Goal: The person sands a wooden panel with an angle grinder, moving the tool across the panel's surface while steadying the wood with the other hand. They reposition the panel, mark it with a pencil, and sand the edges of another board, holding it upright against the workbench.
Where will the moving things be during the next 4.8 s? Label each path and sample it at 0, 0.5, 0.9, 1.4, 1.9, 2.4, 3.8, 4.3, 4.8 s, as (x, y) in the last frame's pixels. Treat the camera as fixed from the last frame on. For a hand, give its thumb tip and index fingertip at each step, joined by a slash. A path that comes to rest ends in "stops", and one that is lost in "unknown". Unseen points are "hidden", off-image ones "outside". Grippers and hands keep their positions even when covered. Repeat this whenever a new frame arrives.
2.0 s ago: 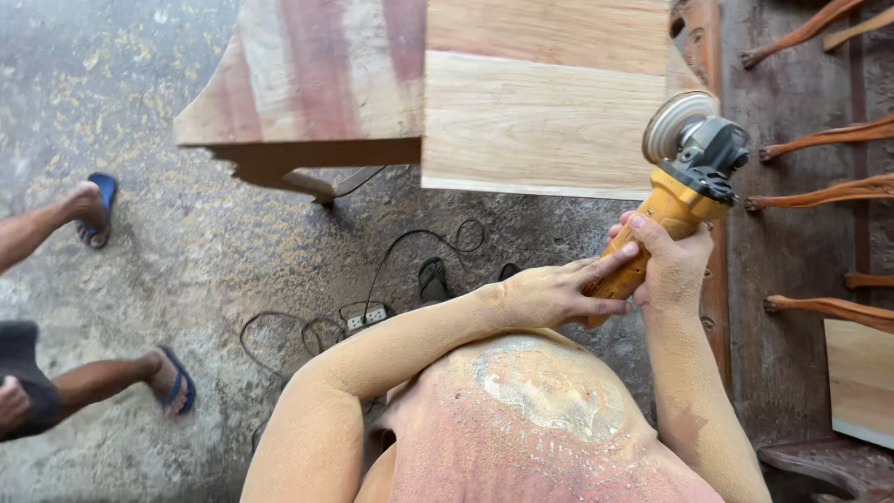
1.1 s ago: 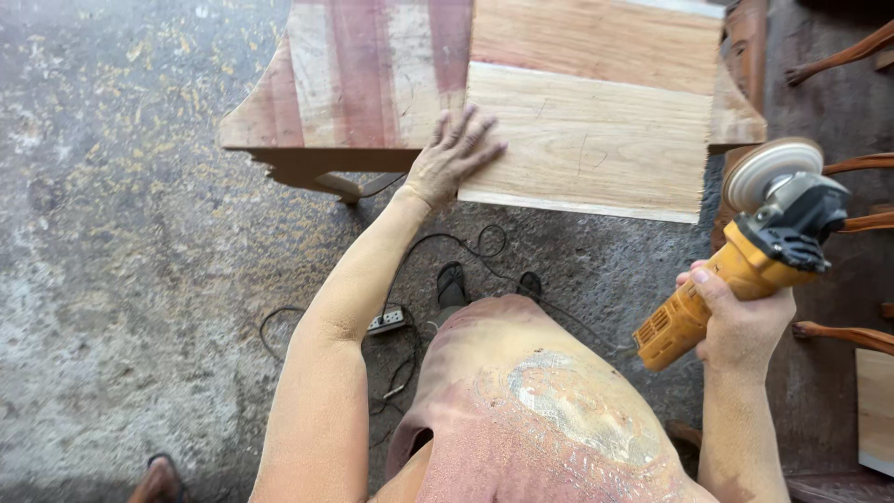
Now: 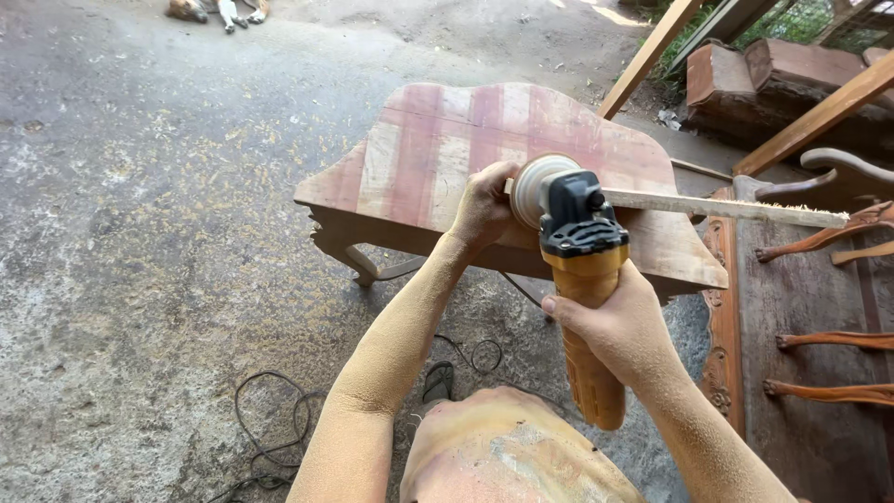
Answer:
yellow and black angle grinder: (584, 272) (630, 280) (607, 284) (827, 318) (611, 290) (754, 322) (796, 321) outside (728, 302)
light wooden panel: (657, 205) (673, 196) (667, 204) (683, 201) (691, 207) (682, 218) (703, 212) (698, 207) (702, 204)
left hand: (536, 199)/(530, 182) (548, 191)/(540, 177) (545, 203)/(537, 188) (549, 192)/(545, 182) (557, 202)/(548, 194) (550, 212)/(550, 198) (556, 198)/(547, 187) (552, 201)/(543, 188) (557, 206)/(544, 191)
right hand: (550, 304)/(576, 271) (589, 314)/(613, 280) (572, 316)/(597, 275) (772, 321)/(793, 307) (586, 334)/(609, 285) (711, 341)/(734, 320) (762, 346)/(771, 312) (869, 335)/(878, 317) (713, 344)/(724, 299)

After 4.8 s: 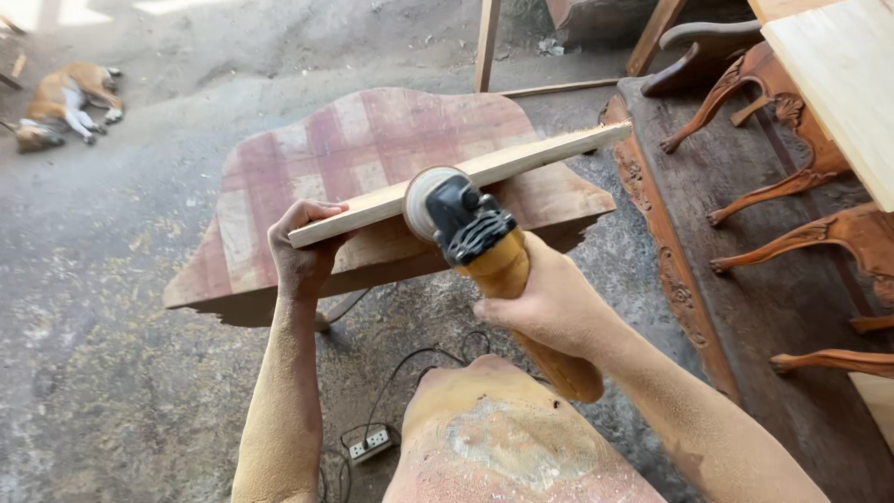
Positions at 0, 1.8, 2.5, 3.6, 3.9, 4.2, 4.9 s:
yellow and black angle grinder: (497, 263) (733, 294) (695, 310) (416, 403) (382, 400) (497, 365) (455, 380)
light wooden panel: (454, 177) hidden (394, 201) (419, 257) (414, 261) (421, 248) (444, 236)
right hand: (490, 309)/(501, 257) (701, 310)/(714, 283) (656, 342)/(666, 301) (384, 450)/(404, 389) (363, 451)/(385, 382) (459, 405)/(486, 356) (426, 438)/(448, 374)

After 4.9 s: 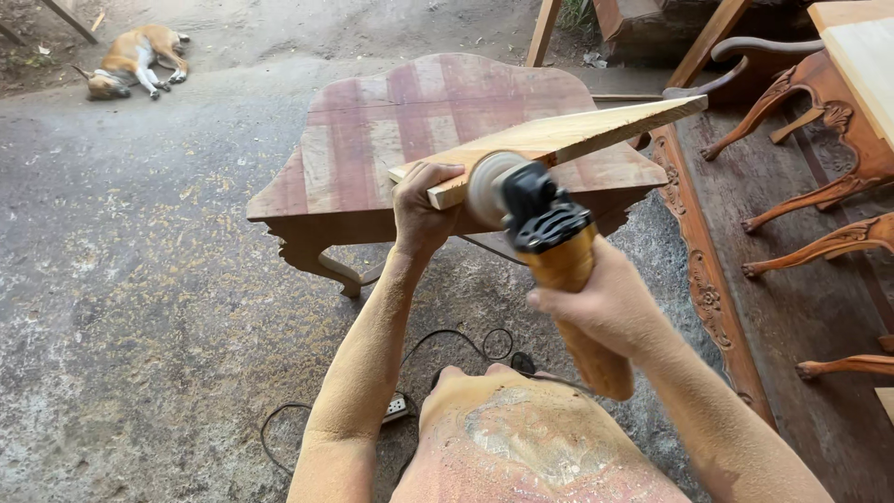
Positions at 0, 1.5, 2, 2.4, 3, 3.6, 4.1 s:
yellow and black angle grinder: (556, 258) (786, 174) (531, 242) (619, 223) (807, 190) (766, 243) (717, 224)
light wooden panel: (548, 144) (546, 133) (548, 130) (528, 147) (528, 140) (478, 88) (516, 121)
left hand: (471, 190)/(462, 173) (460, 176)/(451, 159) (478, 186)/(457, 161) (460, 186)/(452, 170) (435, 173)/(423, 156) (543, 33)/(553, 20) (415, 141)/(386, 117)
right hand: (527, 305)/(544, 260) (743, 185)/(755, 167) (514, 291)/(525, 236) (589, 257)/(607, 219) (768, 200)/(779, 183) (733, 253)/(748, 232) (681, 245)/(694, 218)

